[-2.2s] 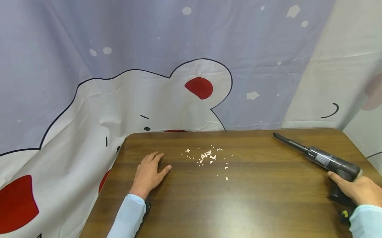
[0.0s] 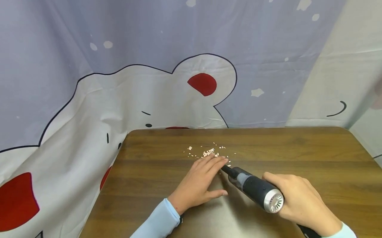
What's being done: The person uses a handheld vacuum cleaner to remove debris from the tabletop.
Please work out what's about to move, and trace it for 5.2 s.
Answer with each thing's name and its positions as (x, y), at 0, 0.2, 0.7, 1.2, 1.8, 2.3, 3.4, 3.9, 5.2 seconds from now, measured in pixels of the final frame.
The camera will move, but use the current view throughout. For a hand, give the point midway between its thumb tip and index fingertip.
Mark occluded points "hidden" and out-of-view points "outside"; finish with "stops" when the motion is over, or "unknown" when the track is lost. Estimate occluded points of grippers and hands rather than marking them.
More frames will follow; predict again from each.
black handheld vacuum cleaner: hidden (249, 190) (256, 203) (262, 212) (262, 211) (258, 207) (259, 196) (257, 189) (255, 178)

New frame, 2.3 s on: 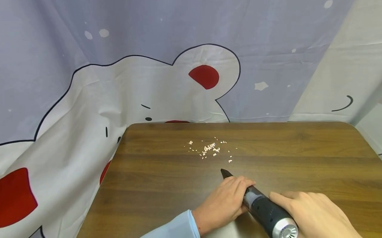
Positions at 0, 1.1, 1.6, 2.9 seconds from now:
black handheld vacuum cleaner: (260, 205) (261, 193) (260, 186) (257, 175)
left hand: (249, 193) (251, 180) (250, 174) (249, 164)
right hand: (268, 220) (277, 203) (275, 195) (269, 183)

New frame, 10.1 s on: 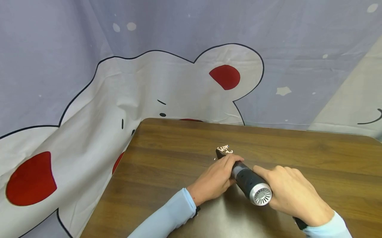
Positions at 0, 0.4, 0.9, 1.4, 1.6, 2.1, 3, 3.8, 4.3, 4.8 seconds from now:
black handheld vacuum cleaner: (245, 177) (248, 177) (254, 176) (255, 172) (255, 170) (255, 172) (254, 182) (253, 186) (258, 188) (261, 184)
left hand: (237, 169) (240, 167) (245, 166) (247, 163) (247, 163) (246, 164) (243, 171) (242, 177) (248, 176) (252, 173)
right hand: (258, 185) (260, 184) (265, 183) (267, 179) (267, 178) (266, 179) (265, 189) (265, 196) (270, 197) (274, 194)

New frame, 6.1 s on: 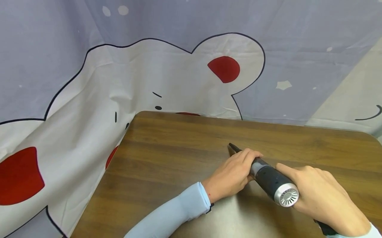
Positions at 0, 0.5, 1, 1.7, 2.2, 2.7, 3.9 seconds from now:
black handheld vacuum cleaner: (266, 177) (265, 174) (267, 177) (259, 172) (262, 171) (260, 166) (245, 138)
left hand: (255, 165) (254, 165) (255, 166) (249, 161) (246, 162) (240, 161) (227, 136)
right hand: (277, 185) (276, 183) (278, 186) (271, 181) (263, 179) (258, 174) (256, 140)

